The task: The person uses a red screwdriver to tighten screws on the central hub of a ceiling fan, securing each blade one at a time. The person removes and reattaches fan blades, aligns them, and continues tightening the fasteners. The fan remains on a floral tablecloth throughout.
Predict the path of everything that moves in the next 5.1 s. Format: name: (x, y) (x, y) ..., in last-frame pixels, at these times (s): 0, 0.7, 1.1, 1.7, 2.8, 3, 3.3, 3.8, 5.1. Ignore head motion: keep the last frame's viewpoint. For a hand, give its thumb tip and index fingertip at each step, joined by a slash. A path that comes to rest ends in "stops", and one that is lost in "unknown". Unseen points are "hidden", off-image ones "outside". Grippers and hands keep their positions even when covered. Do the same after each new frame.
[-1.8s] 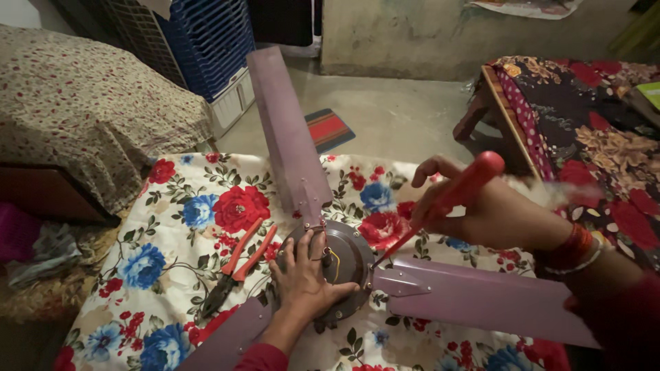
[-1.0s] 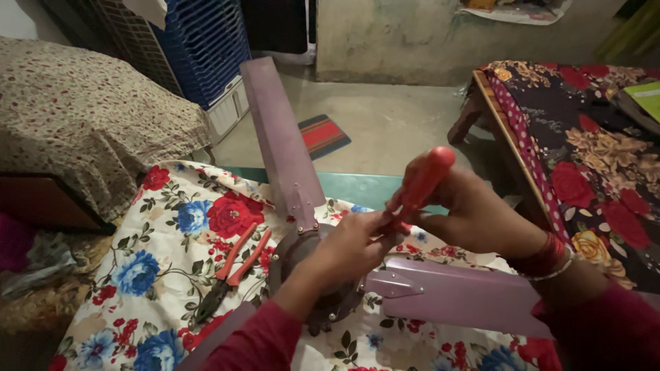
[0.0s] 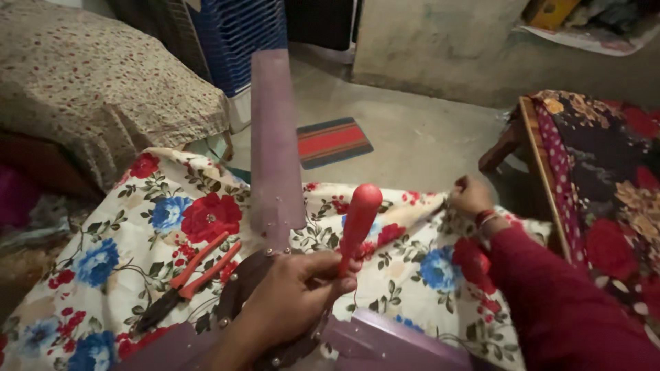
red screwdriver: (351, 245) (343, 235) (351, 236) (359, 237) (440, 260) (506, 279) (523, 289) (480, 297) (380, 310)
white floral tablecloth: (278, 273) (277, 282) (264, 286) (255, 304) stops
left hand: (355, 283)/(356, 269) (352, 274)/(353, 264) (352, 279)/(349, 269) (356, 292)/(338, 270) (309, 302)/(327, 293) (318, 312)/(322, 297) (314, 323)/(321, 301) (325, 296)/(320, 281) (301, 330)/(304, 319)
right hand: (454, 184)/(457, 178) (389, 204)/(388, 193) (343, 188)/(341, 186) (348, 244)/(353, 200) (413, 257)/(445, 211) (475, 272)/(524, 228) (496, 278)/(546, 237) (459, 286)/(496, 245) (359, 306)/(385, 267)

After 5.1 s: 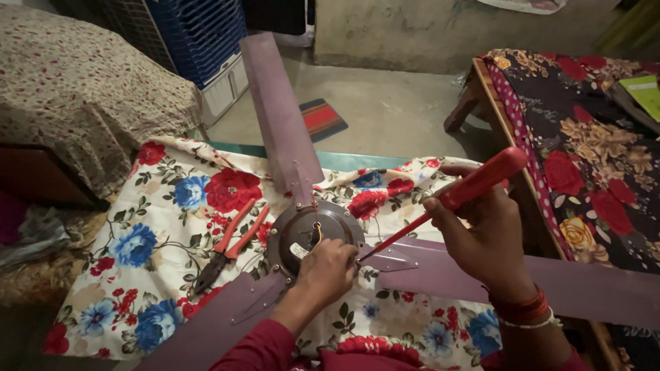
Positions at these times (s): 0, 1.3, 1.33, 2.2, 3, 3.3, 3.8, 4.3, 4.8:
red screwdriver: (445, 202) (429, 195) (428, 194) (422, 196) (418, 194) (413, 204) (424, 203) (414, 201) (410, 192)
left hand: (354, 264)/(354, 254) (369, 262)/(368, 254) (369, 262)/(368, 254) (369, 263)/(369, 256) (369, 264)/(365, 259) (370, 263)/(361, 261) (368, 263)/(366, 262) (369, 262)/(362, 261) (368, 260)/(360, 260)
right hand: (428, 204)/(444, 170) (404, 198)/(437, 173) (404, 197)/(439, 172) (405, 203)/(433, 167) (398, 189)/(422, 195) (398, 208)/(413, 202) (404, 208)/(427, 201) (403, 206)/(422, 188) (402, 189)/(424, 175)

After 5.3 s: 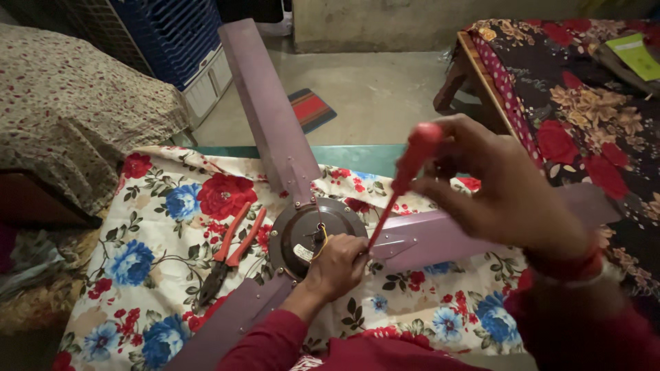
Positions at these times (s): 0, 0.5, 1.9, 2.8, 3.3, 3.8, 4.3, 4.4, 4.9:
red screwdriver: (400, 185) (401, 187) (409, 184) (403, 185) (410, 187) (426, 185) (427, 189) (424, 193) (407, 185)
right hand: (415, 188)/(413, 143) (380, 190)/(411, 147) (415, 179)/(415, 144) (399, 186)/(405, 134) (382, 187)/(410, 152) (423, 190)/(410, 141) (408, 193)/(437, 136) (412, 199)/(430, 137) (397, 193)/(425, 157)

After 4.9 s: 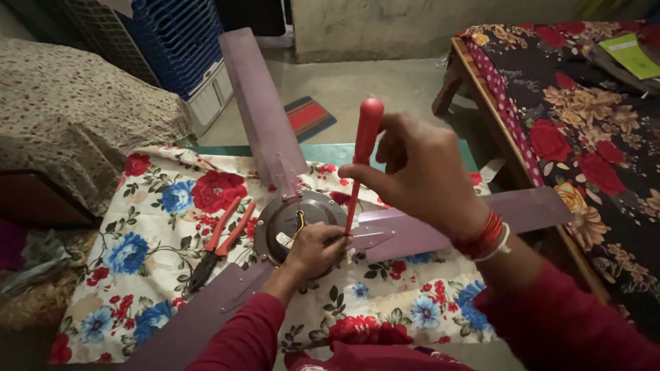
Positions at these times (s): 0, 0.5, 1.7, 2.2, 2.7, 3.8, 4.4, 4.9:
red screwdriver: (360, 163) (353, 169) (409, 148) (424, 163) (453, 158) (441, 219) (435, 208) (475, 180)
purple fan blade: (457, 222) (457, 222) (457, 222) (457, 222) (457, 222) (454, 222) (430, 204) (423, 208)
small orange gasket: hidden hidden hidden hidden hidden (340, 237) (345, 241) (373, 246)
left hand: (348, 240)/(346, 234) (350, 240)/(340, 238) (344, 249)/(342, 244) (343, 246)/(337, 239) (341, 249)/(340, 243) (337, 243)/(331, 237) (350, 252)/(341, 253) (371, 261)/(371, 261)
right hand: (351, 170)/(376, 138) (360, 173)/(350, 127) (404, 146)/(424, 118) (422, 160)/(440, 136) (437, 146)/(437, 114) (416, 255)/(406, 219) (427, 255)/(392, 231) (441, 196)/(428, 183)

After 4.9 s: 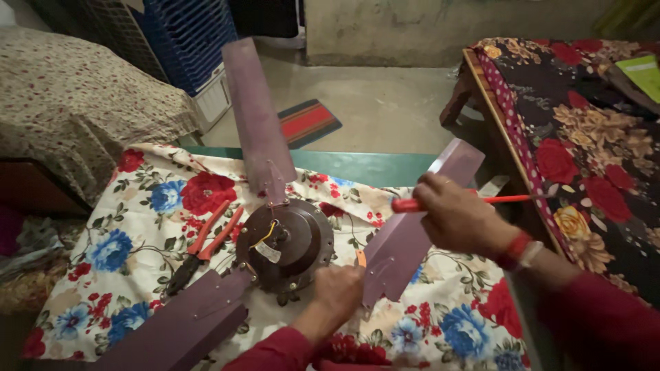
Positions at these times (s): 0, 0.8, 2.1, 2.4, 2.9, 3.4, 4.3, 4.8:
red screwdriver: (469, 202) (329, 174) (477, 183) (342, 207) (251, 226) (257, 226) (240, 213) (256, 213)
left hand: (359, 275)/(359, 275) (250, 309)/(203, 281) (337, 269)/(344, 261) (269, 293)/(247, 258) (272, 298)/(246, 262) (266, 301)/(247, 263) (270, 295)/(250, 257) (266, 268)/(265, 254)
right hand: (432, 216)/(421, 201) (322, 181)/(329, 151) (467, 186)/(487, 156) (333, 218)/(336, 193) (245, 235)/(247, 211) (250, 237)/(254, 215) (251, 219)/(231, 191) (221, 221)/(224, 165)

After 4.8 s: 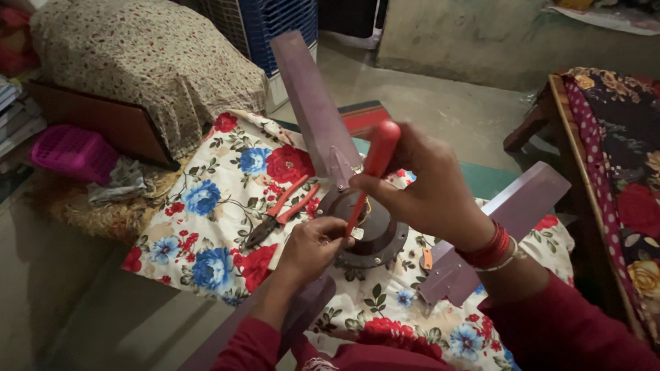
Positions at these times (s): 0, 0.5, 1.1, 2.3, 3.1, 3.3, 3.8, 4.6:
red screwdriver: (366, 185) (365, 178) (365, 173) (500, 150) (544, 159) (452, 162) (367, 162) (361, 160)
left hand: (351, 240)/(348, 228) (355, 237)/(349, 221) (355, 229)/(355, 216) (378, 265)/(380, 260) (347, 253)/(336, 239) (336, 267)/(316, 238) (338, 275)/(314, 243) (339, 272)/(316, 245)
right hand: (358, 183)/(375, 133) (355, 173)/(377, 113) (360, 178)/(380, 111) (491, 148)/(566, 70) (534, 158)/(628, 85) (446, 160)/(508, 86) (363, 166)/(390, 99) (358, 162)/(381, 95)

